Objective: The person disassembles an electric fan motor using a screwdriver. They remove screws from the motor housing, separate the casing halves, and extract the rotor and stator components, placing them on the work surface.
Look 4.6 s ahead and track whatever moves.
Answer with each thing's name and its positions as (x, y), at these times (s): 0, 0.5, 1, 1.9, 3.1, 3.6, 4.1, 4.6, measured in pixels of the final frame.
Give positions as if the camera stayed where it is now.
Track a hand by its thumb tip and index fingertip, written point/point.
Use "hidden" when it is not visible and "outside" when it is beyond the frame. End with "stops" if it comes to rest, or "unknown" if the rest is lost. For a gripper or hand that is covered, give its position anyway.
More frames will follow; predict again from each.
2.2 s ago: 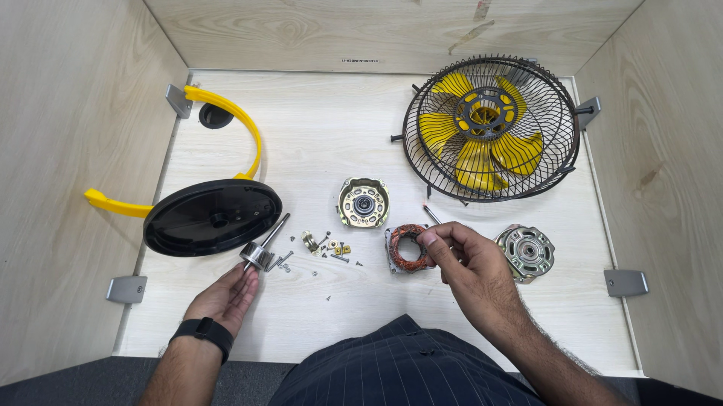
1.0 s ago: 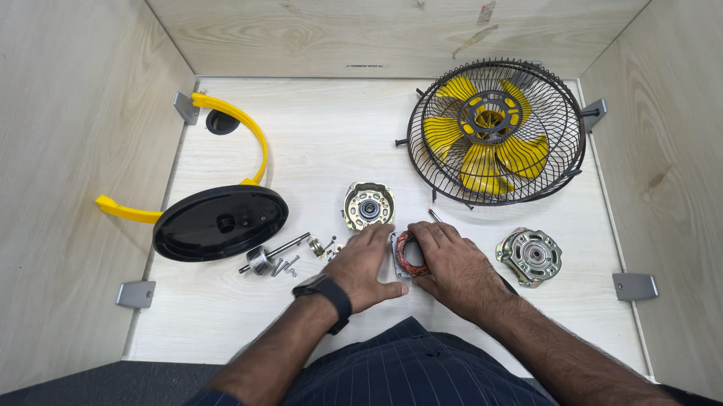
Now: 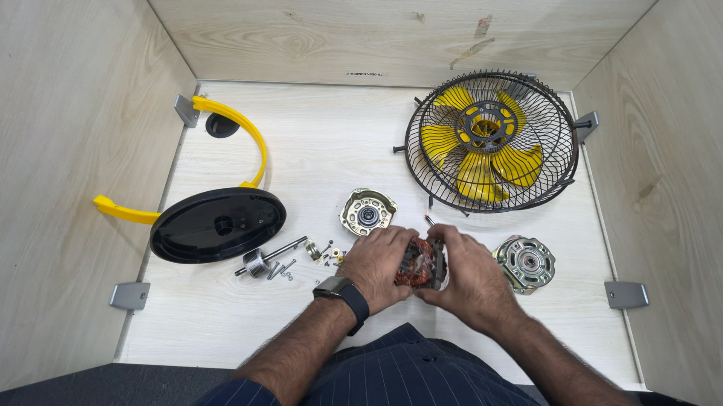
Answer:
copper-wound motor stator: (421, 263) (414, 247) (424, 246) (420, 253) (411, 263) (412, 263) (422, 251) (418, 256)
left hand: (412, 297)/(413, 233) (419, 285)/(401, 223) (418, 250)/(407, 215) (408, 243)/(405, 225) (389, 234)/(392, 243) (407, 257)/(399, 242) (412, 256)/(403, 221) (410, 268)/(403, 233)
right hand: (418, 298)/(432, 231) (419, 277)/(433, 213) (443, 238)/(433, 235) (433, 260)/(435, 228) (423, 294)/(419, 228) (427, 267)/(437, 235) (435, 257)/(436, 236) (430, 272)/(437, 235)

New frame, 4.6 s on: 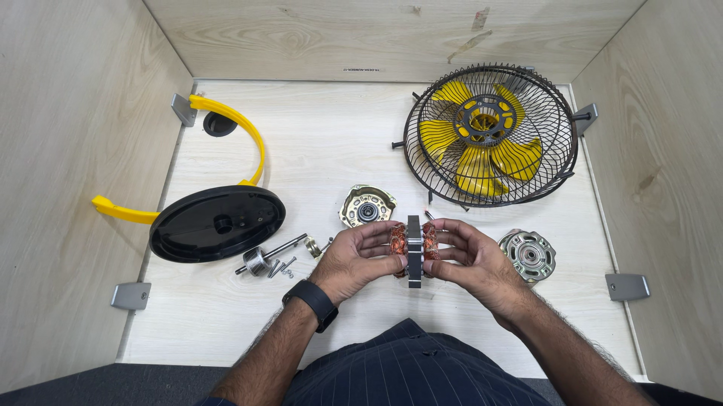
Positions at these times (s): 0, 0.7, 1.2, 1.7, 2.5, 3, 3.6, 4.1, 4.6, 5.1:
copper-wound motor stator: (413, 249) (413, 249) (412, 256) (410, 257) (415, 254) (419, 228) (416, 236) (418, 240) (411, 245) (418, 249)
left hand: (406, 261)/(399, 227) (407, 263)/(399, 228) (402, 287)/(398, 235) (400, 280)/(398, 228) (407, 250)/(403, 258) (403, 246)/(404, 244) (403, 231)/(406, 243) (410, 252)/(411, 249) (403, 270)/(403, 263) (416, 263)/(411, 246)
right hand: (426, 264)/(434, 228) (425, 267)/(434, 227) (422, 287)/(421, 234) (421, 280)/(421, 229) (430, 255)/(425, 262) (432, 251)/(428, 244) (433, 252)/(430, 244) (438, 244)/(429, 259) (444, 242)/(426, 250) (434, 249)/(434, 247)

